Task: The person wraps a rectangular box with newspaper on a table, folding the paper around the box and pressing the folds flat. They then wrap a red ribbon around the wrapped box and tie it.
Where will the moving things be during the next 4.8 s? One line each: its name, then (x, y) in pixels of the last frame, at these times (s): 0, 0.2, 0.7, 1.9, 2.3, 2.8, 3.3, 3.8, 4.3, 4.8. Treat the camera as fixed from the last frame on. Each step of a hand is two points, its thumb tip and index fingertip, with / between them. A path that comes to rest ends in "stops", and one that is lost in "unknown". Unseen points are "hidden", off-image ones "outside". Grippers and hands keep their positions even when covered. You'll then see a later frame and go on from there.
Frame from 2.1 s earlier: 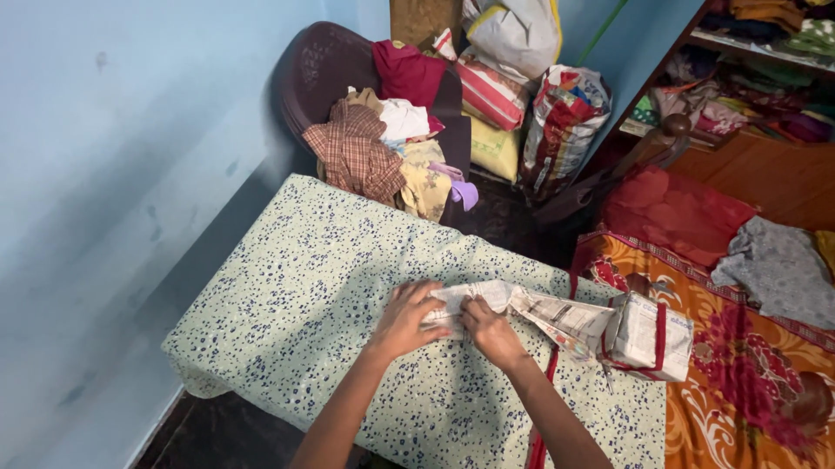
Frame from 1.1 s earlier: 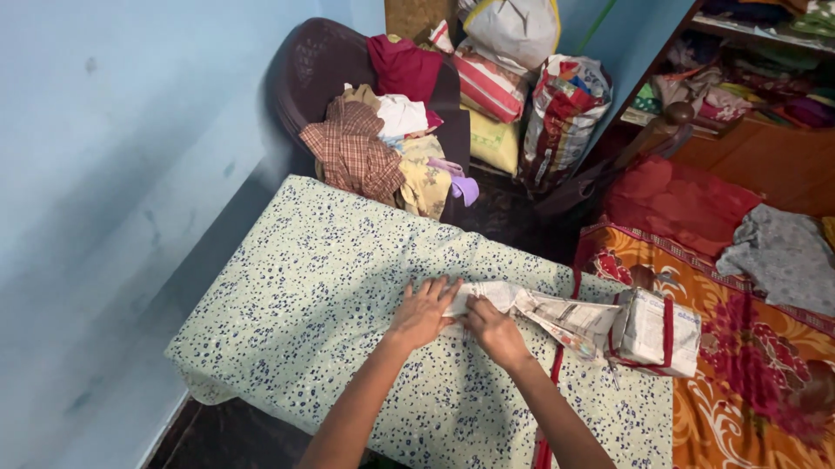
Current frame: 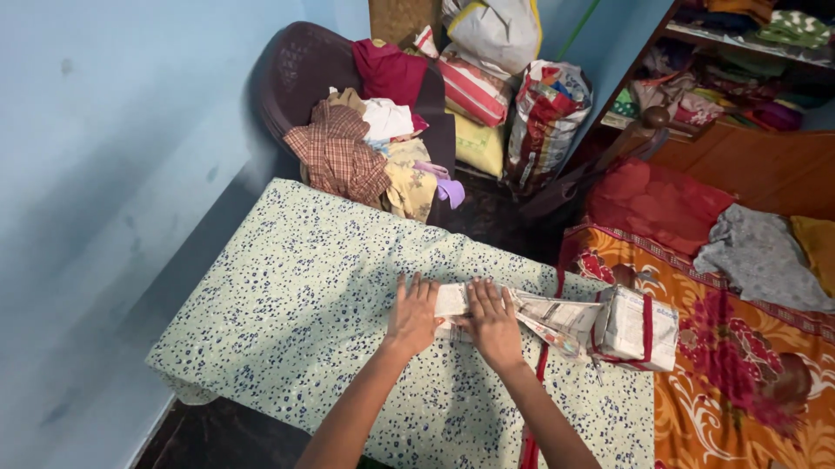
left hand: (441, 319)/(433, 280) (440, 317)/(433, 279) (454, 314)/(443, 275) (455, 316)/(446, 279) (453, 317)/(445, 278) (453, 316)/(444, 279) (455, 314)/(446, 278) (454, 303)/(439, 302) (435, 302)/(433, 279) (442, 295)/(443, 294)
right hand: (456, 318)/(472, 282) (463, 321)/(472, 286) (464, 313)/(475, 283) (473, 315)/(475, 287) (477, 319)/(475, 290) (481, 316)/(476, 288) (485, 316)/(474, 290) (504, 332)/(495, 302) (474, 343)/(465, 323) (459, 337)/(453, 321)

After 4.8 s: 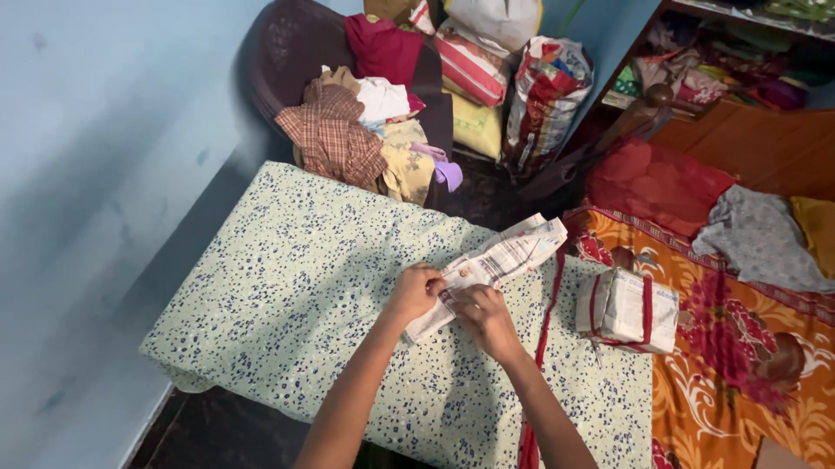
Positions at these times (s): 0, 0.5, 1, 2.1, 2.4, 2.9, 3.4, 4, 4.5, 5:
newspaper-wrapped box without ribbon: (470, 283) (466, 281) (468, 280) (466, 278) (465, 279) (465, 278) (468, 279) (467, 310) (459, 302) (459, 299)
left hand: (442, 281)/(443, 279) (442, 294)/(437, 291) (443, 304)/(439, 297) (432, 324)/(435, 309) (426, 339)/(436, 302) (451, 292)/(439, 262) (462, 343)/(440, 271) (409, 336)/(438, 277) (456, 311)/(442, 261) (461, 297)/(435, 253)
right hand: (459, 323)/(453, 307) (453, 305)/(451, 296) (457, 296)/(457, 285) (434, 320)/(441, 281) (435, 318)/(440, 280) (441, 322)/(443, 283) (440, 323)/(447, 281) (415, 333)/(433, 292) (422, 334)/(427, 288) (422, 330)/(427, 282)

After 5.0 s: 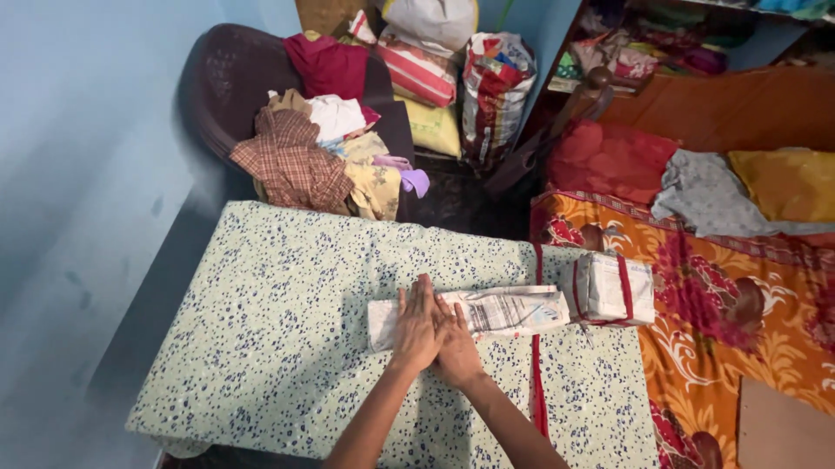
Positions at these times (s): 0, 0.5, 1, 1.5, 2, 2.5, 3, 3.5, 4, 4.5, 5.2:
newspaper-wrapped box without ribbon: (454, 317) (455, 316) (453, 317) (460, 317) (464, 316) stops
left hand: (456, 315)/(423, 275) (453, 315)/(422, 274) (457, 320)/(426, 277) (460, 314)/(450, 283) (464, 314)/(454, 282) (467, 313)/(456, 283) (467, 316)/(457, 285) (468, 316)/(457, 284) (467, 314)/(458, 283) (468, 316)/(458, 286) (485, 338)/(466, 296)
right hand: (423, 354)/(420, 305) (423, 347)/(419, 307) (435, 347)/(429, 308) (476, 346)/(470, 327) (515, 331)/(505, 322) (554, 320)/(544, 314) (470, 339)/(469, 303) (483, 316)/(491, 278) (505, 305)/(514, 277) (493, 350)/(495, 333) (485, 333)/(484, 329)

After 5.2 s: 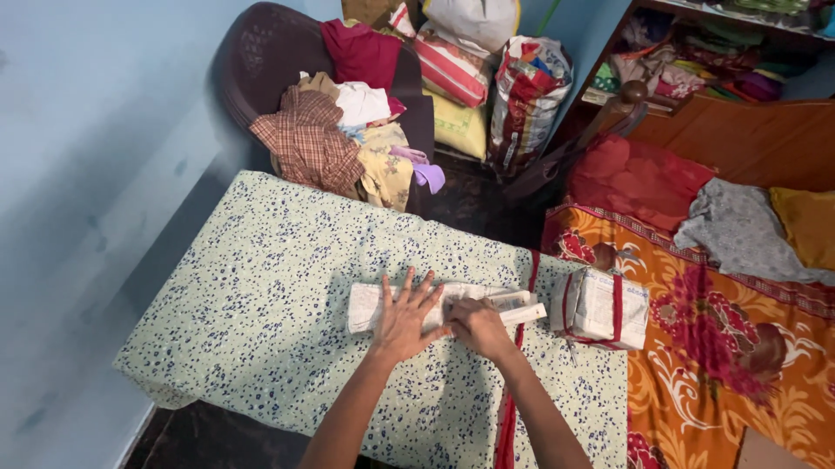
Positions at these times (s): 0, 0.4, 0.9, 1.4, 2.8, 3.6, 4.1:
right hand: (452, 327)/(452, 323) (463, 321)/(462, 314) (480, 298)/(474, 281) (452, 328)/(467, 292) (454, 309)/(471, 280) (471, 312)/(489, 284) (481, 305)/(506, 280)

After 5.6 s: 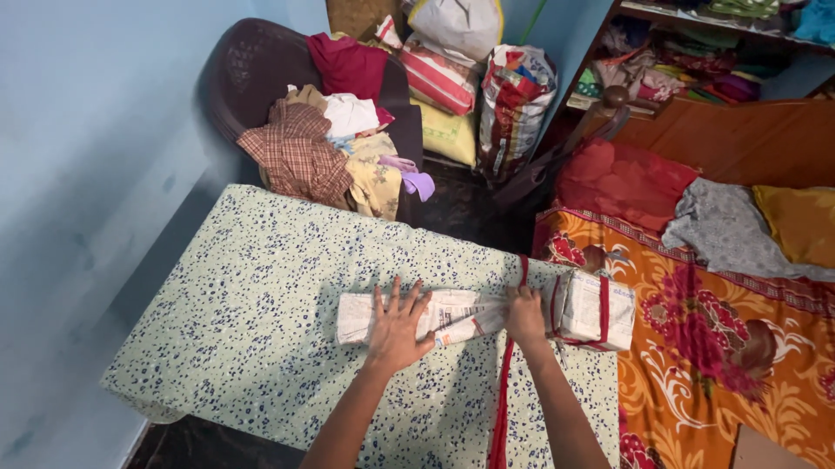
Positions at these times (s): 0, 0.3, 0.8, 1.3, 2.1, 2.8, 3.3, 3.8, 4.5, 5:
newspaper-wrapped box without ribbon: (427, 317) (427, 317) (426, 317) (419, 315) (372, 317) (365, 315) (369, 313) (361, 314) (351, 315) (351, 317)
left hand: (434, 336)/(428, 291) (434, 337)/(428, 291) (437, 337)/(428, 292) (433, 337)/(424, 294) (427, 330)/(373, 272) (381, 310)/(363, 274) (383, 307)/(377, 276) (386, 313)/(358, 267) (364, 320)/(334, 272) (348, 301)/(330, 265)
right hand: (504, 308)/(506, 285) (506, 306)/(508, 294) (506, 306)/(511, 297) (478, 298)/(486, 286) (391, 292)/(390, 288) (424, 266)/(415, 257) (405, 289)/(399, 289) (390, 290)/(390, 293) (372, 286)/(373, 278) (361, 291)/(354, 279)

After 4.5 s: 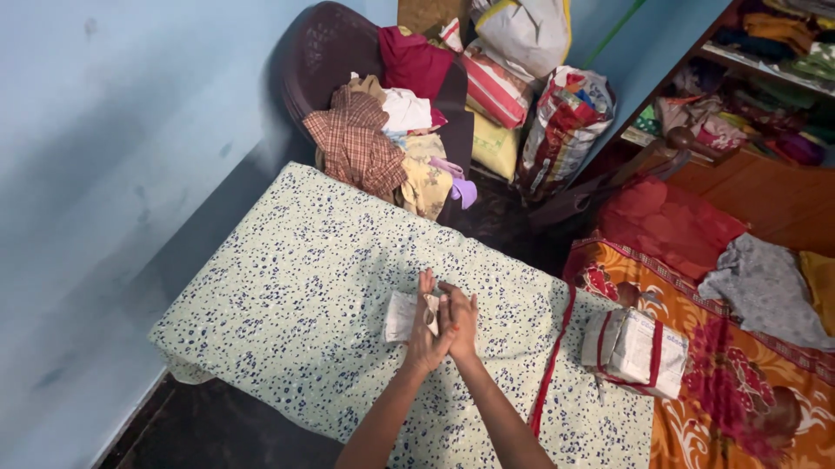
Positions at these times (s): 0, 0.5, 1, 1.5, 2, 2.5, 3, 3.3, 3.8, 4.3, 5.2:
newspaper-wrapped box without ribbon: (425, 319) (427, 321) (427, 326) (419, 326) (421, 326) (421, 325) (410, 324) (413, 325) (418, 323) (422, 323) (476, 308)
left hand: (453, 329)/(417, 273) (438, 307)/(412, 266) (387, 277)/(392, 256) (370, 295)/(380, 275) (387, 306)/(381, 276) (382, 299)/(378, 276) (383, 300)/(376, 278) (383, 300)/(377, 278) (385, 298)/(380, 277) (392, 304)/(389, 283) (449, 305)/(461, 269)
right hand: (445, 292)/(443, 284) (440, 297)/(428, 283) (427, 298)/(427, 282) (414, 297)/(428, 277) (405, 294)/(429, 282) (387, 294)/(406, 273) (442, 296)/(446, 271) (424, 315)/(449, 289) (382, 309)/(389, 281) (451, 323)/(473, 305) (488, 310)/(516, 292)

